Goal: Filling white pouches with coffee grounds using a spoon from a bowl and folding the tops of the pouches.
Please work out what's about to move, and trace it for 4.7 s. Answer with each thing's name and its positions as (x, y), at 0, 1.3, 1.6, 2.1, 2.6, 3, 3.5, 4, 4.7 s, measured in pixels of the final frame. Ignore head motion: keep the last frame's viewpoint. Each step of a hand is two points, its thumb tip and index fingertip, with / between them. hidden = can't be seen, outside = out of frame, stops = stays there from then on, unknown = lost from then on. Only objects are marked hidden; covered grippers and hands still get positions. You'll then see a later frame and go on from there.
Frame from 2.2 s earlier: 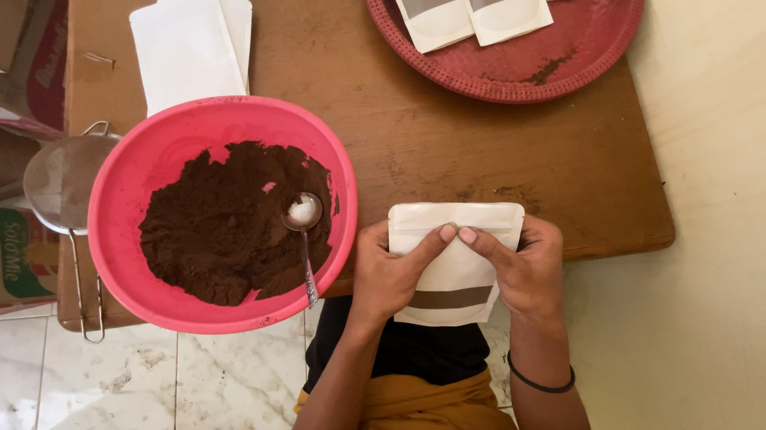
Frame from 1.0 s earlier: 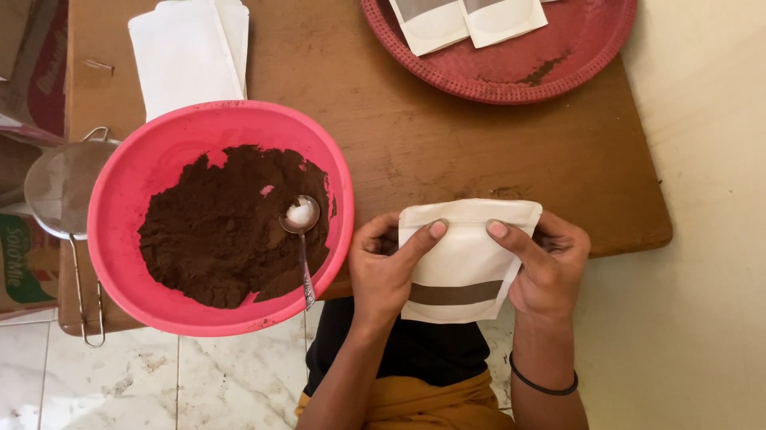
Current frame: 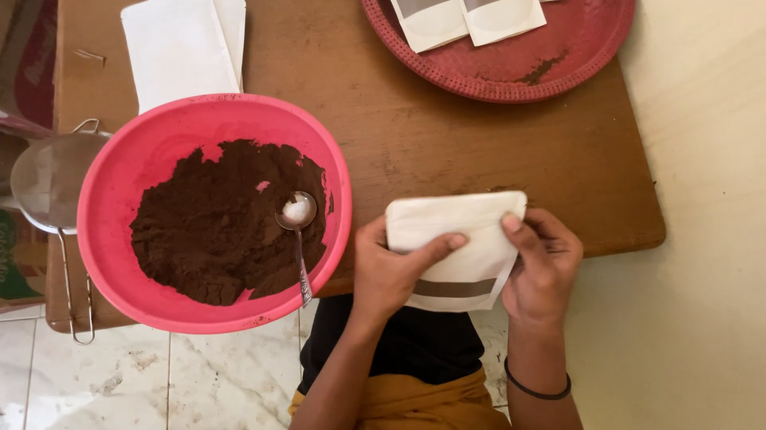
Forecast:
white pouch with window: (456, 251) (455, 225) (472, 210) (463, 195) (462, 178) (466, 164) (483, 139) (468, 136) (410, 128)
left hand: (472, 242)/(446, 224) (445, 210)/(438, 229) (459, 231)/(436, 203) (413, 207)/(425, 210) (425, 205)/(431, 223) (457, 221)/(443, 219) (468, 234)/(443, 214) (468, 241)/(440, 198) (407, 209)/(401, 170)
right hand: (507, 222)/(508, 221) (466, 222)/(477, 217) (519, 198)/(498, 210) (501, 207)/(495, 210) (482, 207)/(485, 205) (448, 227)/(473, 204) (478, 213)/(490, 211) (499, 212)/(490, 215) (452, 243)/(444, 205)

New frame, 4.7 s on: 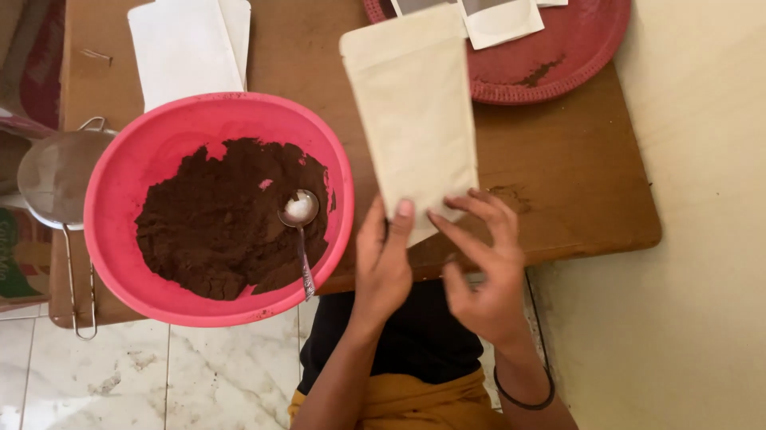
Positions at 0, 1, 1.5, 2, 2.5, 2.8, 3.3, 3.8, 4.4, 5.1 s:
white pouch with window: (413, 125) (472, 146) (471, 178) (470, 203) (460, 221) (459, 224) (453, 262) (457, 272) (460, 267) (505, 280)
left hand: (410, 205)/(403, 168) (466, 236)/(441, 200) (470, 250)/(447, 232) (466, 251)/(445, 240) (465, 243)/(442, 247) (467, 239)/(444, 236) (468, 239)/(440, 242) (464, 239)/(447, 251) (457, 248)/(445, 243) (448, 221)/(447, 213)
right hand: (454, 239)/(446, 201) (468, 218)/(483, 202) (462, 235)/(481, 213) (461, 239)/(480, 212) (462, 239)/(478, 224) (486, 225)/(489, 221) (462, 242)/(477, 225) (468, 240)/(481, 239) (487, 247)/(499, 238) (600, 261)/(567, 267)

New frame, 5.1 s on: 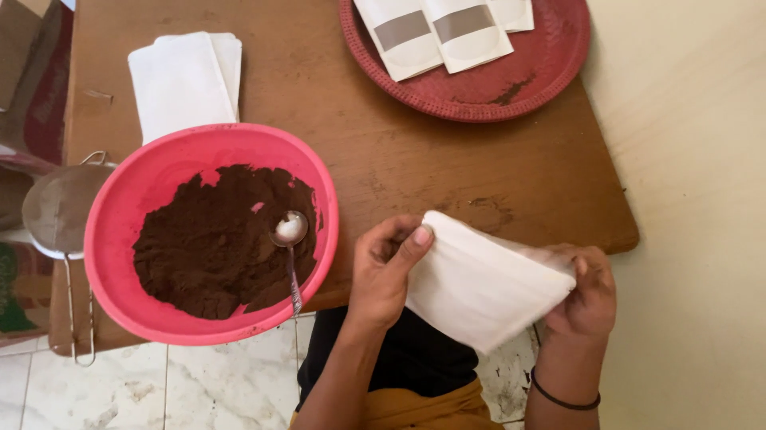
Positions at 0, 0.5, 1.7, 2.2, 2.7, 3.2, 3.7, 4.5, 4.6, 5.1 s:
white pouch with window: (481, 282) (446, 201) outside outside outside stops
pink bowl of coffee grounds: (212, 234) (212, 234) (212, 234) (212, 234) (212, 234) (228, 232) (331, 206) (413, 182) stops
metal spoon: (291, 256) (291, 256) (291, 256) (291, 256) (291, 256) (290, 240) (349, 244) (444, 200) stops
left hand: (426, 230)/(427, 223) (447, 144)/(476, 117) (487, 36)/(500, 26) (509, 43)/(503, 16) (437, 133)/(431, 83) (311, 305)/(297, 278) (292, 318)/(295, 310) (165, 187)/(154, 162) (153, 166)/(146, 139) (157, 113)/(154, 112)
right hand: (569, 260)/(540, 268) (527, 265)/(515, 239) (566, 27)/(571, 26) (546, 43)/(550, 32) (438, 98)/(438, 77) (307, 192)/(315, 167) (417, 173)/(410, 149) (340, 202)/(346, 152) (230, 239)/(230, 186) (210, 165)/(230, 123)

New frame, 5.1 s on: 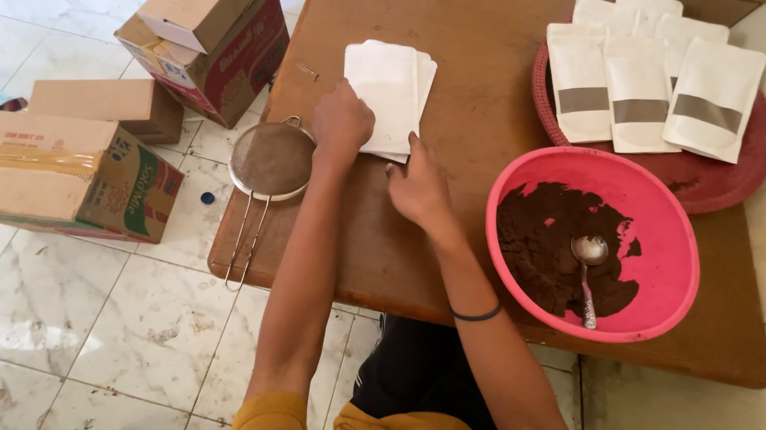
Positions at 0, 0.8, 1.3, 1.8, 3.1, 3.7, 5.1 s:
white paper pouch: (382, 98) (245, 192) (231, 238) (330, 252) (455, 289) (439, 290) (439, 268)
left hand: (356, 106)/(350, 103) (241, 235)/(241, 232) (212, 290)/(213, 283) (300, 295)/(275, 262) (482, 337)/(471, 241) (477, 345)/(483, 249) (534, 334)/(497, 228)
right hand: (393, 165)/(416, 134) (332, 246)/(350, 202) (305, 300)/(304, 204) (355, 256)/(382, 188) (511, 313)/(514, 282) (533, 284)/(569, 282) (504, 303)/(502, 265)

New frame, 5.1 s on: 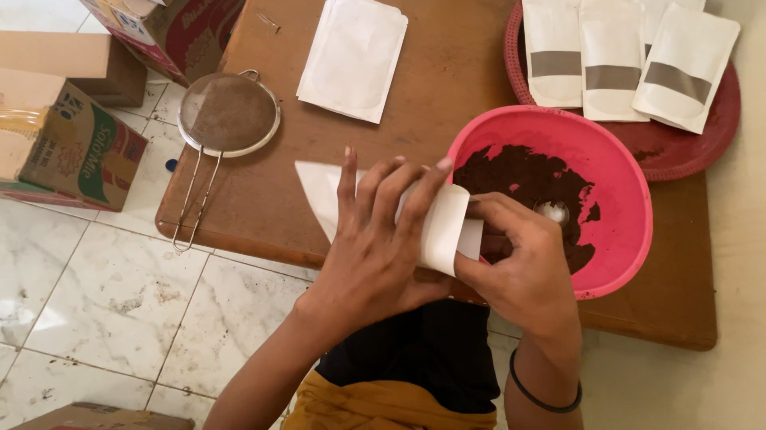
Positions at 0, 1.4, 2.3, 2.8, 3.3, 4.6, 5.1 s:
white paper pouch: (393, 221) (436, 202) (453, 237) (450, 240) (446, 236) (492, 174) (505, 172)
metal spoon: (551, 217) (550, 232) (600, 233) (561, 235) (554, 232) (627, 208) (629, 199)
left hand: (480, 282)/(442, 167) (459, 258)/(450, 153) (472, 297)/(476, 197) (478, 297)/(474, 203) (474, 299)/(474, 197) (535, 242)/(586, 140) (547, 244)/(603, 143)
right hand: (453, 252)/(453, 214) (559, 249)/(580, 250) (631, 217)/(627, 207) (593, 214)/(585, 207) (598, 203)/(591, 197) (733, 174)/(726, 165) (737, 158)/(735, 146)

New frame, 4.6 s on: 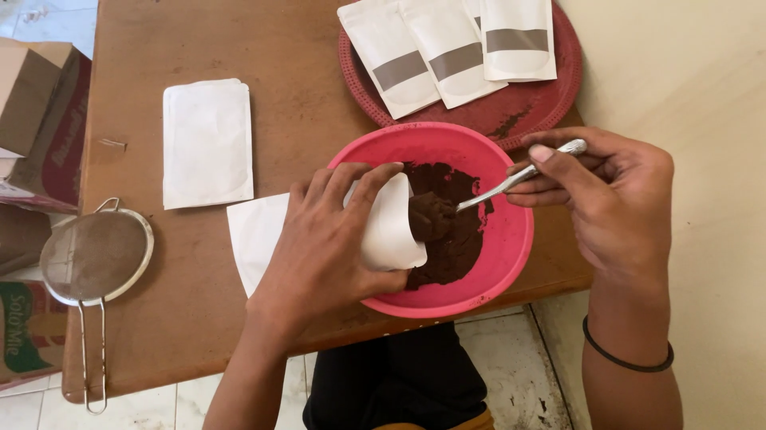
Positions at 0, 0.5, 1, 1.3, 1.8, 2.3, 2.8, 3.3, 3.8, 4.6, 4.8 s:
white paper pouch: (329, 233) (343, 225) (405, 171) (425, 132) (419, 144) (330, 140) (280, 272) (291, 272) (286, 265) (286, 243) (289, 236)
metal spoon: (497, 190) (495, 182) (546, 136) (491, 151) (477, 179) (595, 131) (424, 167) (427, 207) (426, 210) (453, 184) (464, 171)
left hand: (405, 274)/(398, 168) (417, 271)/(416, 163) (486, 214)/(444, 83) (485, 191)/(400, 46) (479, 197)/(378, 65) (408, 184)/(252, 59) (353, 312)/(316, 203) (375, 303)/(335, 207) (374, 301)/(326, 199) (364, 277)/(328, 173) (370, 267)/(337, 168)
right hand: (533, 151)/(529, 141) (523, 138)/(521, 125) (592, 87)/(592, 79) (578, 192)/(551, 178) (569, 274)/(535, 249) (742, 288)/(702, 214) (451, 171)/(454, 156) (440, 203)/(429, 191) (433, 193)/(429, 187) (479, 152)/(475, 139) (496, 133)/(495, 121)

